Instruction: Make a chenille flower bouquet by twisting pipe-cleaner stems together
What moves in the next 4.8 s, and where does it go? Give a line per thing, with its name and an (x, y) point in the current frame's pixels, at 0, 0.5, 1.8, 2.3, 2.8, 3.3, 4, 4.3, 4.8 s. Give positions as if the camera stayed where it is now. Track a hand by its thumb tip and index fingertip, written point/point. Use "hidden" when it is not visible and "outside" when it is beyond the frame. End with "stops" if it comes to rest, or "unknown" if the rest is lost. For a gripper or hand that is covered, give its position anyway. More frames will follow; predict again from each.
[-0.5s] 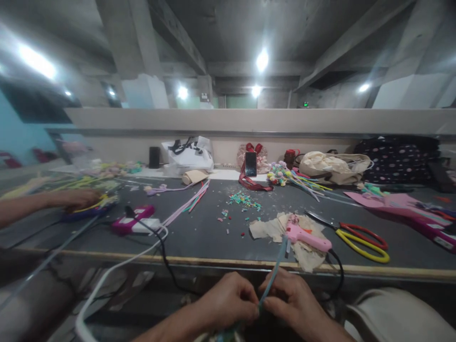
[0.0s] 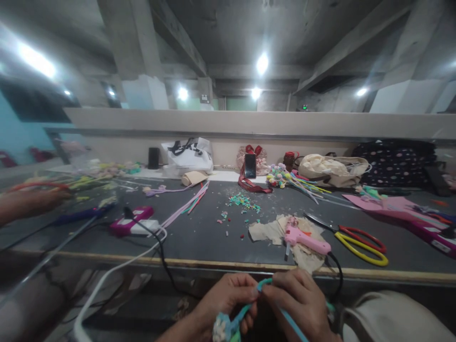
blue and green pipe-cleaner flower: (258, 289) (258, 289) (270, 288) (272, 286) (272, 276) (277, 282) (274, 282) (272, 278) (274, 286)
left hand: (259, 291)/(259, 296) (259, 283)/(262, 302) (269, 292)/(276, 305) (273, 295)/(275, 307) (272, 281)/(272, 306) (276, 288)/(282, 306) (277, 294)/(278, 307) (273, 288)/(269, 292) (275, 288)/(272, 299)
right hand: (270, 297)/(264, 291) (271, 296)/(265, 295) (271, 279)/(273, 292) (272, 276)/(271, 286) (273, 278)/(278, 290) (277, 278)/(276, 285) (275, 278)/(277, 286) (273, 281)/(270, 280) (277, 280)/(274, 284)

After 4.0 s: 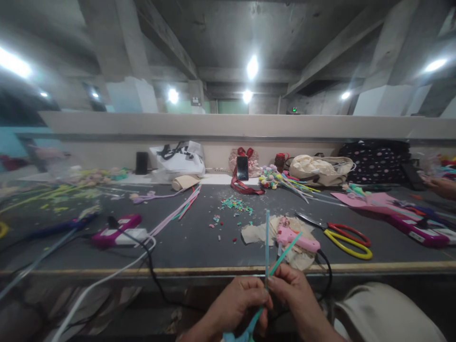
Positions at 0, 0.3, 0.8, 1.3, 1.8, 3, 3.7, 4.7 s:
blue and green pipe-cleaner flower: (266, 285) (264, 281) (265, 289) (267, 285) (260, 279) (263, 289) (266, 297) (263, 293)
left hand: (269, 297)/(271, 310) (265, 291)/(261, 296) (266, 291)/(264, 302) (264, 287)/(264, 300) (259, 276)/(257, 293) (264, 290)/(263, 302) (265, 303)/(268, 315) (260, 289)/(263, 308)
right hand: (267, 281)/(268, 289) (265, 284)/(262, 283) (268, 282)/(266, 287) (269, 275)/(268, 279) (268, 280)/(272, 292) (263, 282)/(267, 297) (265, 287)/(266, 295) (263, 295)/(262, 299)

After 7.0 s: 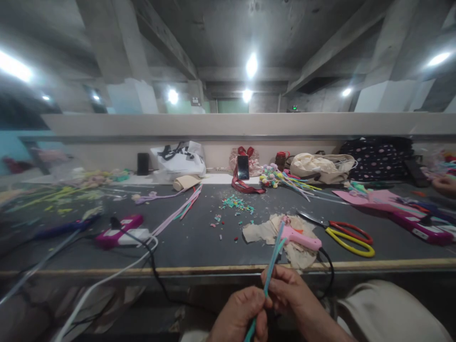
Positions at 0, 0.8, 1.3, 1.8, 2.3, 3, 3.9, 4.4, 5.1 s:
blue and green pipe-cleaner flower: (266, 293) (261, 291) (272, 296) (274, 287) (272, 284) (270, 275) (271, 280) (279, 296) (278, 294)
left hand: (263, 293)/(269, 310) (263, 293)/(263, 305) (269, 300)/(274, 318) (273, 291)/(281, 306) (273, 293)/(274, 307) (270, 279)/(270, 292) (270, 278)/(273, 294) (275, 307)/(278, 327) (277, 299)/(280, 318)
right hand: (266, 283)/(265, 287) (264, 289)/(263, 288) (270, 293)/(270, 293) (274, 283)/(272, 286) (273, 286)/(270, 291) (273, 276)/(274, 281) (273, 276)/(273, 282) (277, 300)/(276, 298) (278, 298)/(276, 298)

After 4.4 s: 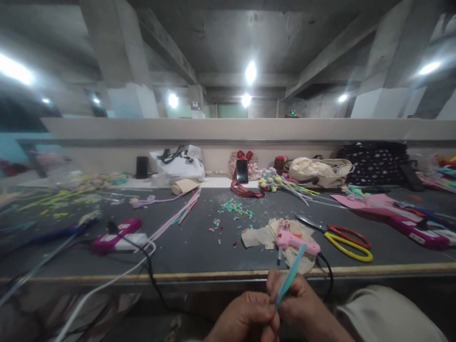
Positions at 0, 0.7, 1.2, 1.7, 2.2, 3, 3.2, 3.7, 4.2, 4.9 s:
blue and green pipe-cleaner flower: (277, 302) (276, 300) (268, 279) (267, 288) (269, 291) (270, 301) (264, 289) (265, 289) (269, 288) (265, 276)
left hand: (273, 314)/(276, 335) (275, 306)/(278, 326) (266, 287)/(269, 295) (265, 291)/(266, 299) (268, 295)/(266, 303) (267, 310)/(268, 309) (266, 293)/(264, 297) (266, 291)/(264, 298) (269, 301)/(266, 300) (265, 283)/(265, 293)
right hand: (275, 307)/(275, 304) (276, 304)/(275, 305) (267, 281)/(270, 287) (269, 288)/(268, 293) (270, 293)/(272, 301) (269, 295)/(268, 296) (270, 283)/(269, 287) (268, 286)/(264, 289) (268, 290)/(265, 296) (270, 278)/(268, 280)

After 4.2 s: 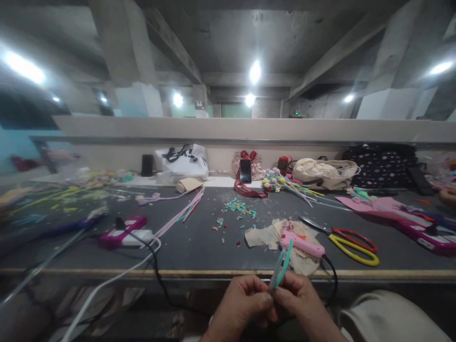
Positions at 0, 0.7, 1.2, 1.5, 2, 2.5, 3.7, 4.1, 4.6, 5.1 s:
blue and green pipe-cleaner flower: (273, 288) (269, 276) (272, 275) (276, 279) (275, 282) (270, 282) (267, 275) (274, 282) (276, 285) (273, 279)
left hand: (273, 301)/(270, 300) (270, 283)/(269, 293) (269, 276)/(270, 283) (275, 283)/(278, 296) (278, 284)/(285, 295) (269, 281)/(266, 284) (268, 279)/(267, 284) (271, 292)/(271, 299) (275, 292)/(271, 305) (270, 285)/(269, 296)
right hand: (273, 290)/(269, 295) (274, 278)/(272, 280) (277, 275)/(276, 280) (279, 276)/(280, 279) (278, 285)/(280, 286) (277, 281)/(276, 287) (275, 278)/(270, 271) (275, 285)/(275, 291) (274, 293)/(275, 293) (272, 281)/(273, 288)

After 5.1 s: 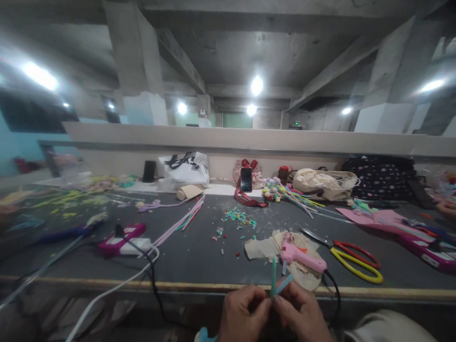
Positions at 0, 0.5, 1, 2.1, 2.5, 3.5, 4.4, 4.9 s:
blue and green pipe-cleaner flower: (274, 294) (275, 301) (271, 298) (278, 326) (271, 300) (279, 299) (285, 306) (285, 320)
left hand: (271, 302)/(270, 314) (273, 305)/(267, 317) (268, 300)/(266, 315) (273, 337)/(267, 334) (271, 306)/(265, 313) (279, 308)/(274, 312) (276, 309)/(273, 319) (276, 340)/(275, 337)
right hand: (273, 297)/(274, 305) (276, 306)/(277, 313) (277, 302)/(272, 306) (275, 319)/(274, 324) (275, 306)/(268, 300) (282, 303)/(283, 315) (283, 309)/(282, 315) (285, 321)/(281, 324)

